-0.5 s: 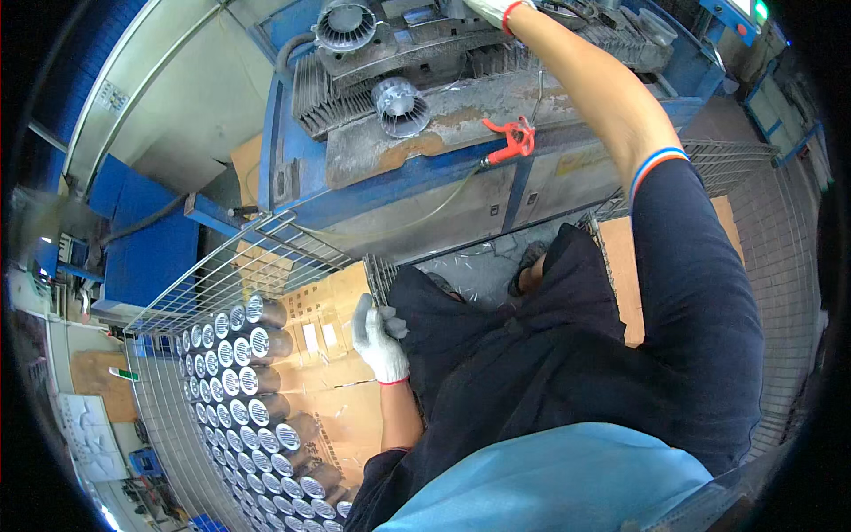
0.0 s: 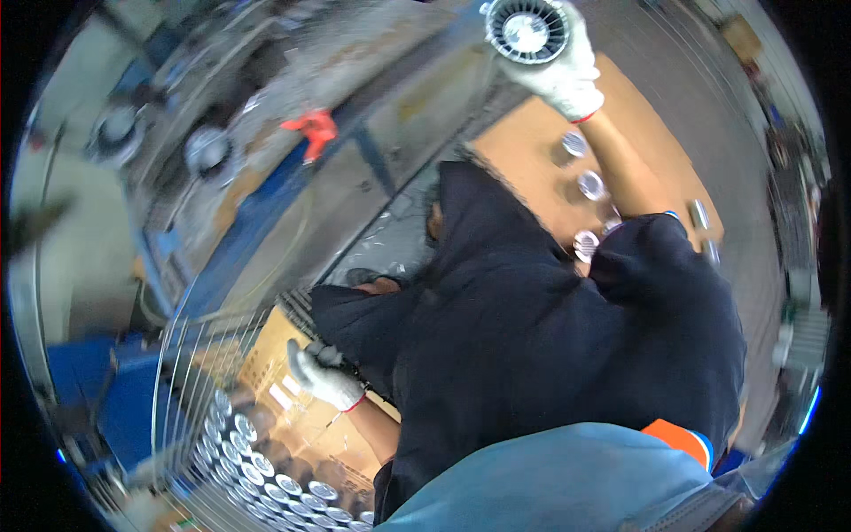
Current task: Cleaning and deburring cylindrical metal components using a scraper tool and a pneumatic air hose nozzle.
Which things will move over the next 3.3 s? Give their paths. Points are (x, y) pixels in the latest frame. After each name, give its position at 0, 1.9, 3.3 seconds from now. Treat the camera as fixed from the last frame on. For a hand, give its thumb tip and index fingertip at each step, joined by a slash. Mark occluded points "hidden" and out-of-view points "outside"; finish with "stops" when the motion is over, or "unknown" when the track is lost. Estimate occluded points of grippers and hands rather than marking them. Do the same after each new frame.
finned cylindrical metal component: (527, 29) (580, 180) (600, 177)
red air blow gun with hose: (314, 130) (564, 175) (575, 182)
left hand: (300, 354)/(293, 343) (562, 191)/(542, 186) (562, 196)/(545, 191)
right hand: (498, 40)/(503, 5) (570, 196)/(592, 172) (584, 189)/(607, 164)

